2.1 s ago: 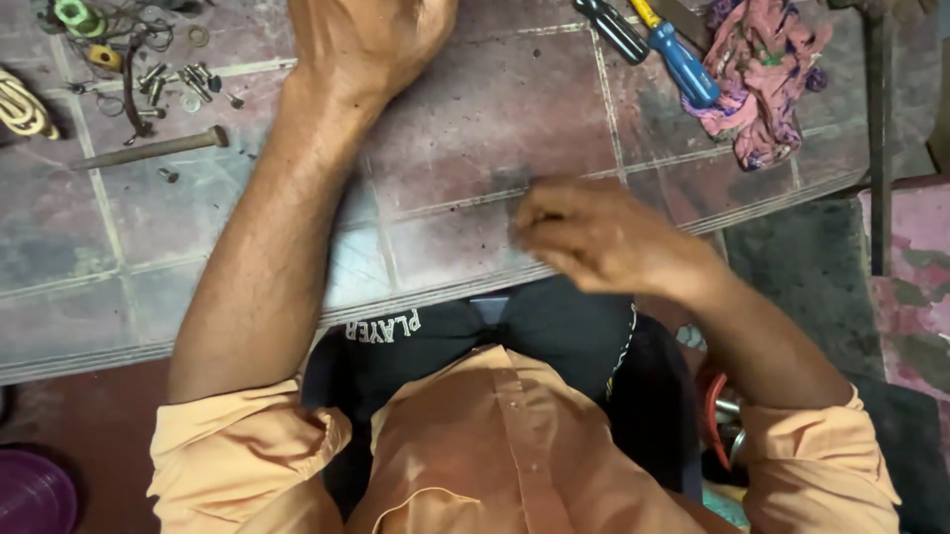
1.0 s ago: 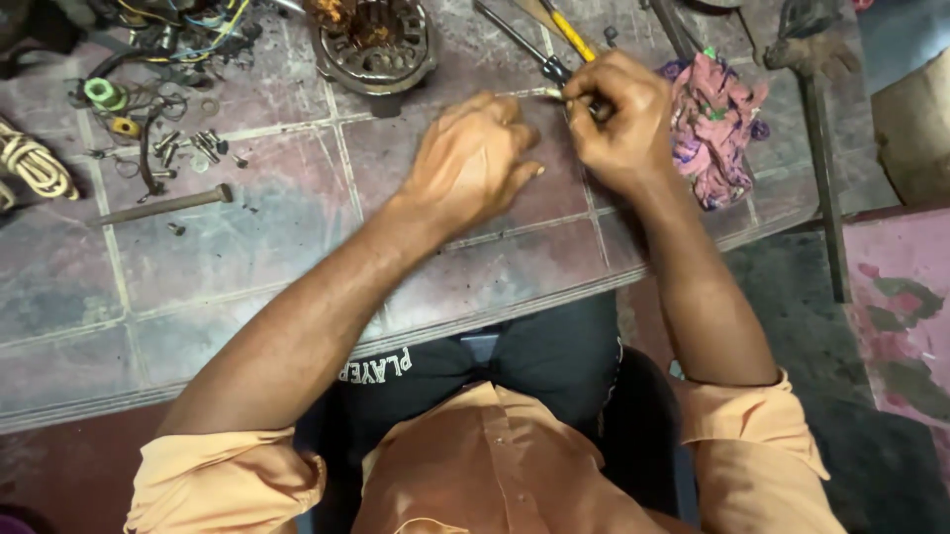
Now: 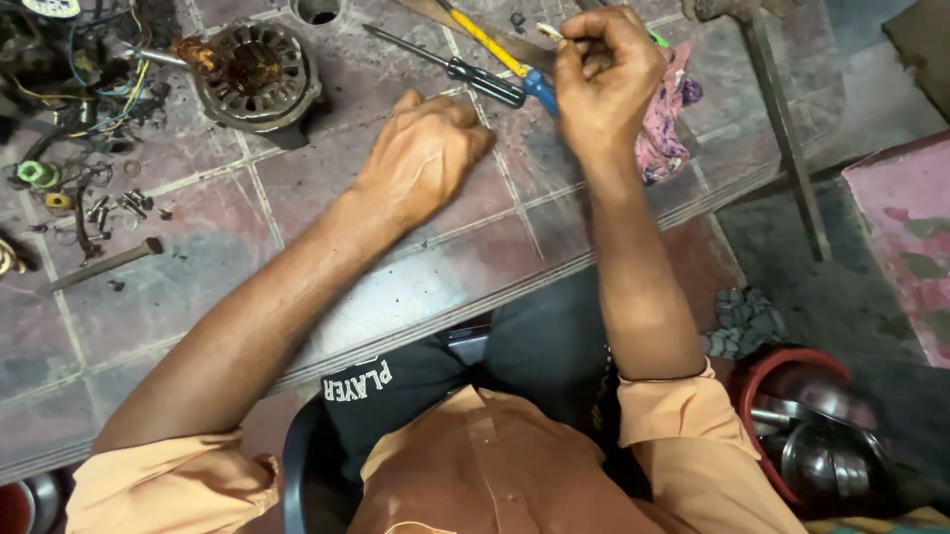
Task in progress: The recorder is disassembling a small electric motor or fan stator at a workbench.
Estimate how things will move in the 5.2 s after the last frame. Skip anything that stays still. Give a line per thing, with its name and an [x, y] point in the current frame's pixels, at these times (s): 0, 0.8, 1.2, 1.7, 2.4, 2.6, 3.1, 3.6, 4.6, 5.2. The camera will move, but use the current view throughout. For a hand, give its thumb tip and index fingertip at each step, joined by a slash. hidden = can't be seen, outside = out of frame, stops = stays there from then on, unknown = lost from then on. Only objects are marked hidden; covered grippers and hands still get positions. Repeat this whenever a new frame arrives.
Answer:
small white sleeve piece: [549, 31] [563, 18] [550, 31] [468, 116] stops
left hand: [475, 151]/[485, 144] [529, 169]/[529, 164] [469, 158]/[474, 149] [320, 222]/[321, 221] [338, 227]/[334, 229] [340, 229]/[335, 231] [343, 232]/[336, 230] [349, 241]/[345, 236] [382, 135]/[391, 113] [359, 120]/[353, 110]
right hand: [569, 42]/[572, 31] [576, 28]/[590, 21] [568, 42]/[576, 35] [641, 116]/[632, 110] [578, 176]/[581, 173] [548, 188]/[552, 179] [558, 192]/[551, 183] [541, 207]/[550, 201] [422, 105]/[416, 64] [398, 105]/[387, 89]

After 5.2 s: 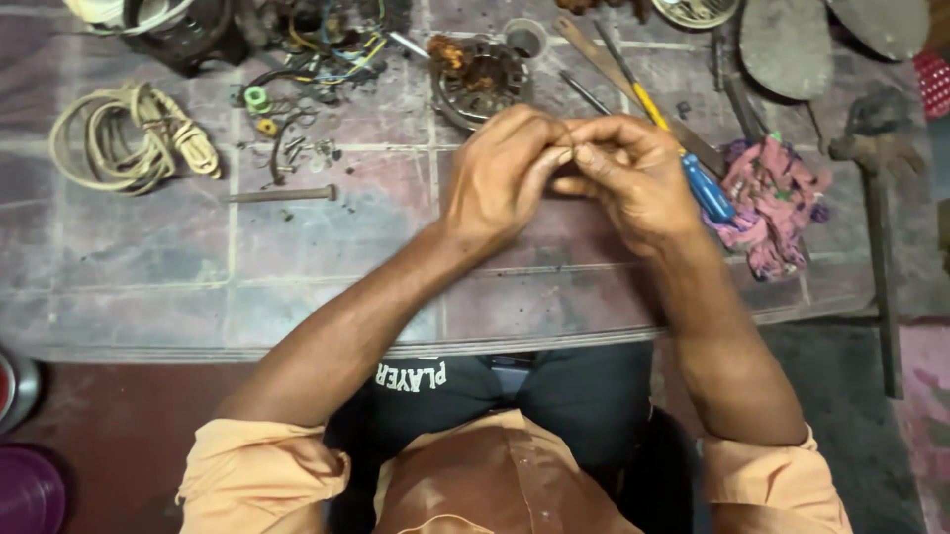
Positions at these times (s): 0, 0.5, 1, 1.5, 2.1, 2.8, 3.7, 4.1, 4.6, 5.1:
left hand: [563, 154]/[562, 144] [569, 172]/[578, 152] [566, 194]/[551, 177] [553, 158]/[561, 152] [554, 182]/[564, 180] [582, 188]/[582, 182] [574, 186]/[574, 180] [574, 187]/[576, 185] [588, 201]/[588, 193] [591, 193]/[590, 187]
right hand: [584, 149]/[579, 133] [587, 165]/[592, 154] [571, 170]/[576, 145] [587, 168]/[585, 157] [575, 185]/[576, 170] [601, 176]/[598, 169] [605, 194]/[592, 170] [608, 189]/[611, 164] [610, 191]/[617, 181] [602, 205]/[605, 191]

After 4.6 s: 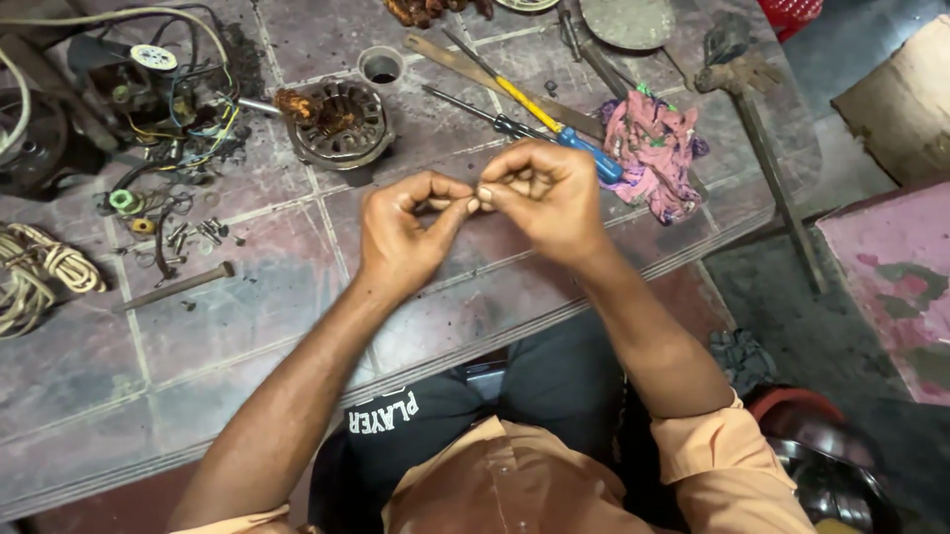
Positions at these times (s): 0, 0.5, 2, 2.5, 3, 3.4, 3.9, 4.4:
left hand: [469, 202]/[467, 195] [467, 196]/[464, 190] [487, 221]/[479, 177] [471, 206]/[471, 191] [468, 206]/[465, 184] [465, 207]/[463, 176] [474, 208]/[483, 192] [469, 201]/[473, 189]
right hand: [484, 188]/[487, 177] [488, 202]/[487, 187] [500, 186]/[503, 178] [488, 199]/[485, 186] [484, 200]/[483, 194] [488, 210]/[486, 168] [493, 200]/[491, 186] [528, 180]/[521, 135]

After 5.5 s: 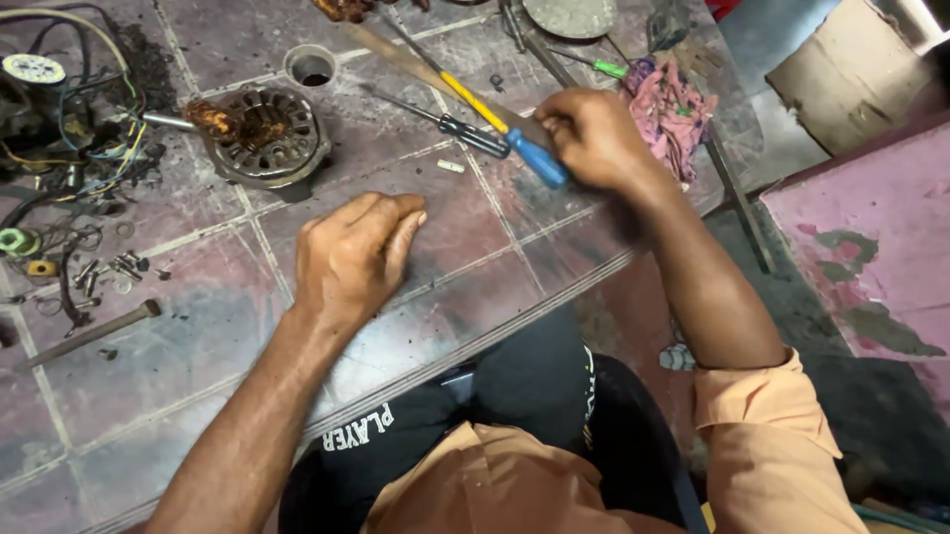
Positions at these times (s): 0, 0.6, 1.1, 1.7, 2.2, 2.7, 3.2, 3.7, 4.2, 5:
blue and yellow screwdriver: [491, 117] [491, 117] [491, 117] [487, 131] [445, 105] stops
rusty flat saw blade: [453, 89] [466, 102] [466, 102] [469, 104] [452, 104] stops
left hand: [421, 216]/[416, 205] [424, 221]/[420, 209] [430, 223]/[427, 213] [430, 217]/[427, 205] [432, 222]/[431, 209] [434, 225]/[434, 213] [432, 227]/[434, 213] [429, 229]/[434, 213] [404, 202]/[395, 193] [393, 206]/[387, 165]
right hand: [558, 124]/[544, 110] [588, 66]/[578, 58] [576, 102]/[549, 89] [547, 145]/[526, 112] [529, 140]/[519, 131] [588, 104]/[577, 88] [575, 126]/[556, 112] [566, 140]/[563, 121] [541, 88]/[543, 81] [408, 180]/[408, 171]

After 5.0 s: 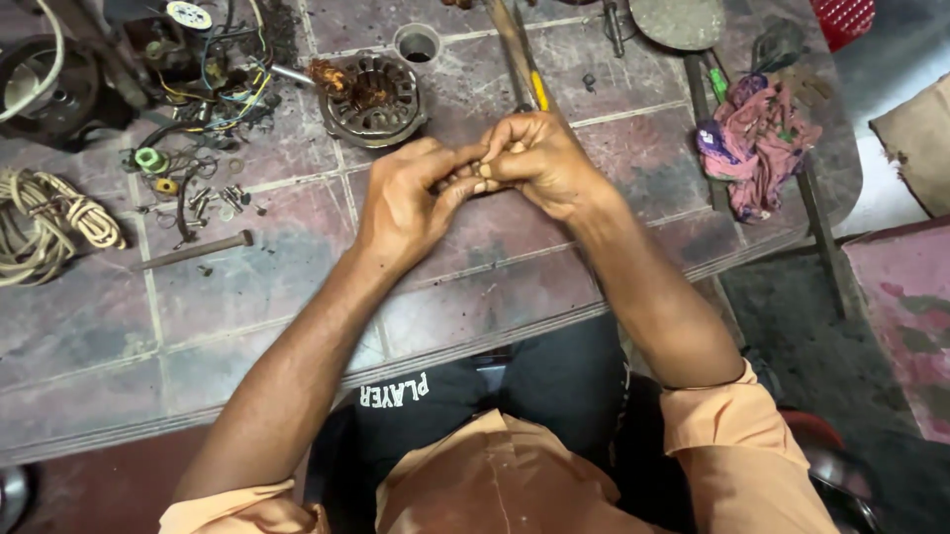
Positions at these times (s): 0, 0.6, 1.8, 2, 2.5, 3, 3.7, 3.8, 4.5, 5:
left hand: [476, 180]/[480, 141] [460, 162]/[458, 154] [462, 161]/[464, 154] [453, 157]/[458, 152] [471, 172]/[465, 162] [476, 177]/[480, 165] [481, 191]/[482, 159] [476, 187]/[481, 163] [454, 171]/[459, 161] [458, 186]/[472, 172]
right hand: [491, 161]/[493, 153] [485, 153]/[492, 136] [484, 159]/[479, 143] [481, 162]/[474, 140] [481, 158]/[482, 143] [492, 155]/[489, 146] [485, 177]/[492, 152] [483, 175]/[495, 143] [460, 176]/[470, 152] [486, 168]/[494, 141]

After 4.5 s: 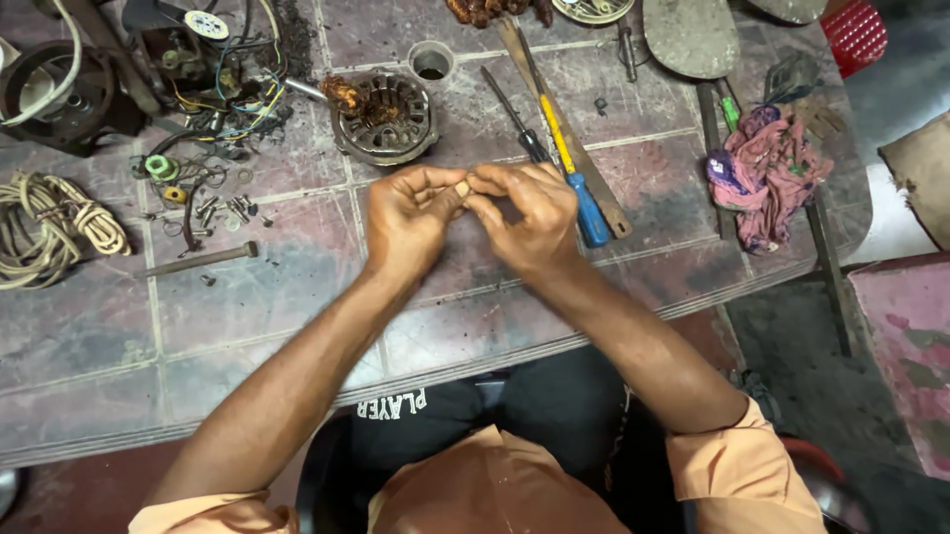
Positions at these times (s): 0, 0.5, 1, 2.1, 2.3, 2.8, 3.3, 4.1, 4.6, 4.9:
left hand: [464, 188]/[469, 178] [467, 204]/[482, 191] [479, 201]/[485, 187] [480, 187]/[490, 195] [488, 200]/[491, 190] [468, 185]/[476, 191] [478, 194]/[478, 202] [472, 194]/[478, 195] [484, 201]/[482, 208] [485, 197]/[484, 214]
right hand: [470, 194]/[480, 171] [496, 186]/[505, 159] [503, 186]/[503, 171] [486, 190]/[487, 182] [489, 193]/[489, 186] [478, 193]/[473, 172] [480, 197]/[480, 189] [482, 192]/[481, 172] [480, 196]/[486, 191] [481, 194]/[488, 191]

